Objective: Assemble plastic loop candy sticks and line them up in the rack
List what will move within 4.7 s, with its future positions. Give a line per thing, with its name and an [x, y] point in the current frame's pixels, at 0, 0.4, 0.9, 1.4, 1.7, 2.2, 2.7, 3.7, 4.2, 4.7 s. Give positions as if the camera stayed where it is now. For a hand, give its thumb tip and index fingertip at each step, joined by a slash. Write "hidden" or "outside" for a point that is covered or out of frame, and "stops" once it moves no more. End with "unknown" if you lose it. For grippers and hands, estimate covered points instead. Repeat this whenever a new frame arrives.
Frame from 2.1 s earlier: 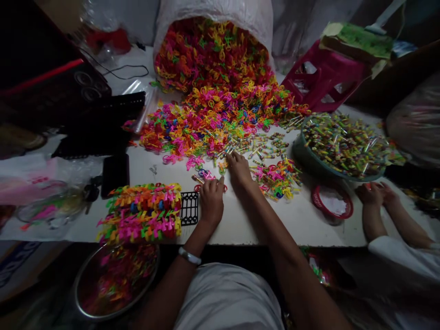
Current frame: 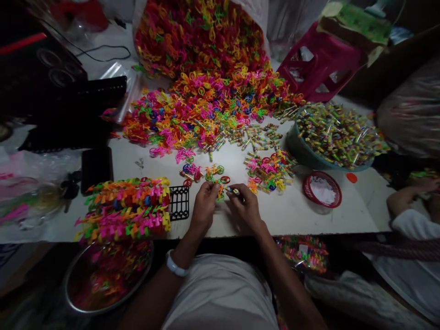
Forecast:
green and orange plastic loop toy with a red ring: [223, 186] [221, 188] [220, 190] [224, 193] [223, 194] [249, 172] [236, 168] stops
orange plastic loop toy with green rings: [214, 171] [214, 171] [214, 171] [214, 171] [214, 171] [216, 172] [214, 182] [218, 185] [217, 190] [262, 168]
bunch of wrapped candy sticks: [234, 192] [232, 195] [231, 198] [234, 197] [230, 203] [263, 178] [222, 197] [224, 190] [221, 198] [225, 186]
left hand: [219, 184]/[218, 187] [217, 186]/[217, 189] [216, 189]/[216, 193] [219, 190]/[219, 196] [217, 192]/[217, 196] [215, 177]/[216, 173] [216, 182]/[216, 185] [218, 186]/[218, 190] [211, 191]/[212, 195] [213, 184]/[208, 173]
right hand: [229, 193]/[228, 189] [226, 196]/[225, 194] [224, 200]/[223, 197] [228, 200]/[229, 199] [227, 206]/[224, 203] [258, 180]/[253, 169] [223, 196]/[220, 194] [226, 190]/[222, 189] [220, 203]/[214, 195] [253, 170]/[253, 162]

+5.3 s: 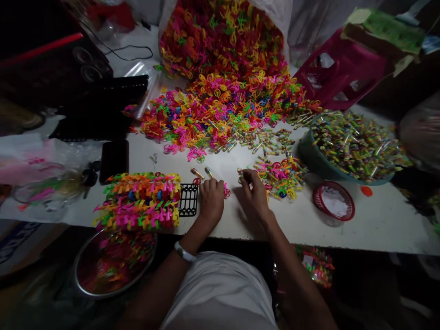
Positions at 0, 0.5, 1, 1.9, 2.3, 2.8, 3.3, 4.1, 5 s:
pink plastic loop toy with red and blue rings: [223, 190] [228, 194] [228, 192] [229, 193] [229, 198] [244, 201] [252, 193] [256, 197] [257, 194]
bunch of wrapped candy sticks: [241, 174] [238, 191] [234, 196] [234, 198] hidden hidden hidden hidden hidden
left hand: [219, 187]/[223, 183] [227, 192]/[225, 191] [229, 190]/[227, 192] [227, 190]/[223, 196] [227, 195]/[222, 200] [242, 197]/[237, 200] [249, 192]/[242, 189] [255, 198]/[244, 192] unknown
right hand: [242, 181]/[240, 175] [235, 193]/[233, 191] [234, 196]/[232, 193] [233, 198]/[232, 197] [230, 204]/[231, 203] [243, 206]/[244, 206] [249, 199]/[250, 200] [255, 204]/[254, 201] [255, 203]/[251, 199]

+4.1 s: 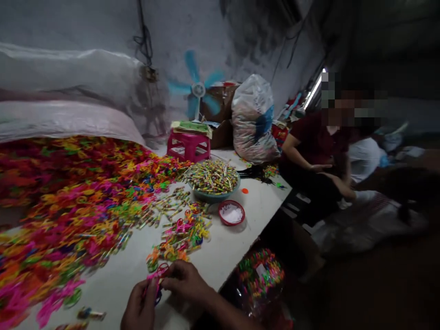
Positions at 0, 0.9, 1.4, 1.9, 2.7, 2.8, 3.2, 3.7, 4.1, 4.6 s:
pink plastic loop toy with red and blue rings: [159, 279] [163, 273] [154, 285] [164, 245] hidden hidden hidden hidden hidden hidden
right hand: [159, 288]/[165, 283] [164, 285]/[167, 281] [158, 293]/[161, 292] [160, 247]/[158, 235] [118, 254]/[108, 242] [133, 242]/[127, 229] unknown

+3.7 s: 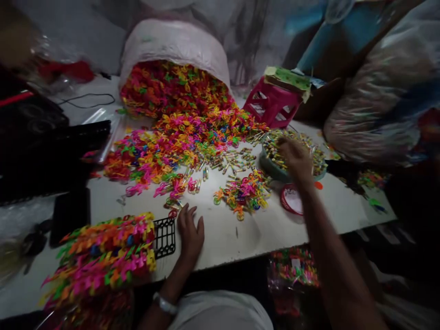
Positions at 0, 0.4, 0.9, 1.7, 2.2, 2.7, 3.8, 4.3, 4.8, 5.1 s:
handful of wrapped candy sticks: hidden [208, 171] [206, 168] [194, 184] [202, 190] [209, 183] [206, 192] [207, 202] [218, 211] [214, 215]
small pink plastic loop toy: hidden hidden hidden [188, 185] [193, 188] [190, 183] [197, 201] [195, 207] [203, 216] [195, 221]
left hand: [201, 216]/[197, 207] [199, 217]/[195, 208] [200, 218]/[199, 209] [195, 218]/[198, 210] [194, 218]/[197, 211] [191, 201]/[180, 188] [197, 211]/[194, 201] [182, 220]/[184, 212] [185, 220]/[187, 211] [188, 219]/[192, 216]
right hand: [259, 156]/[254, 152] [207, 168]/[208, 167] [207, 172]/[203, 170] [196, 189]/[190, 187] [200, 192]/[197, 191] [202, 187]/[202, 185] [203, 198]/[204, 196] [201, 206]/[205, 207] [209, 214]/[213, 217] [203, 220]/[203, 219]

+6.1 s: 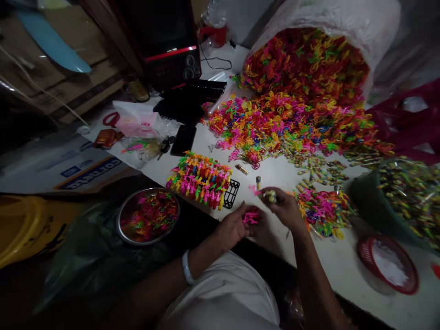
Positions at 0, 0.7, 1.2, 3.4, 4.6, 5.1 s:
handful of wrapped candy sticks: [269, 196] [262, 193] hidden outside [260, 169] [246, 175]
black rack filled with colorful loop toys: [203, 181] [203, 181] [203, 181] [209, 173] [196, 170] [194, 170]
small pink plastic loop toy: [250, 218] [221, 237] [135, 216] hidden hidden hidden
left hand: [246, 204]/[257, 208] [224, 234]/[225, 240] [147, 215]/[147, 212] [233, 207]/[238, 194] [241, 192]/[243, 190] unknown
right hand: [261, 199]/[258, 192] [257, 201]/[256, 199] [229, 160]/[232, 154] outside [255, 170]/[252, 163] [232, 173]/[230, 158]

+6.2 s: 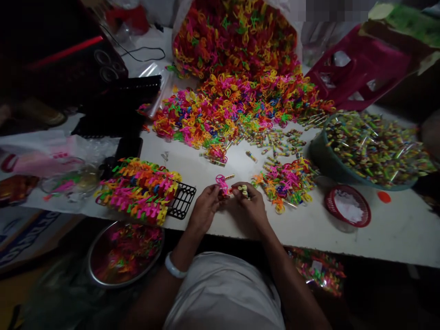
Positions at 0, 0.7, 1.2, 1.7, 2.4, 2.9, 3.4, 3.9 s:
handful of wrapped candy sticks: [243, 191] [243, 190] [239, 197] [236, 199] [240, 213] [251, 182] [240, 175] [244, 176]
pink plastic loop toy with a pink ring: [222, 185] [224, 199] [225, 197] [225, 196] [235, 197] [269, 168] hidden hidden
pink and orange plastic loop toy: [218, 154] [218, 154] [218, 154] [218, 154] [218, 154] [221, 160] [225, 171] [224, 176]
left hand: [220, 187]/[221, 188] [229, 194]/[225, 195] [227, 193]/[224, 193] [225, 191]/[223, 192] [234, 192]/[233, 197] [218, 158]/[219, 150] [227, 174]/[222, 163] [218, 171]/[215, 167]
right hand: [235, 191]/[233, 188] [240, 196]/[237, 182] [235, 196]/[234, 197] [232, 198]/[231, 201] [236, 206]/[238, 211] [251, 177]/[247, 176] [235, 167]/[233, 170] [240, 170]/[238, 176]

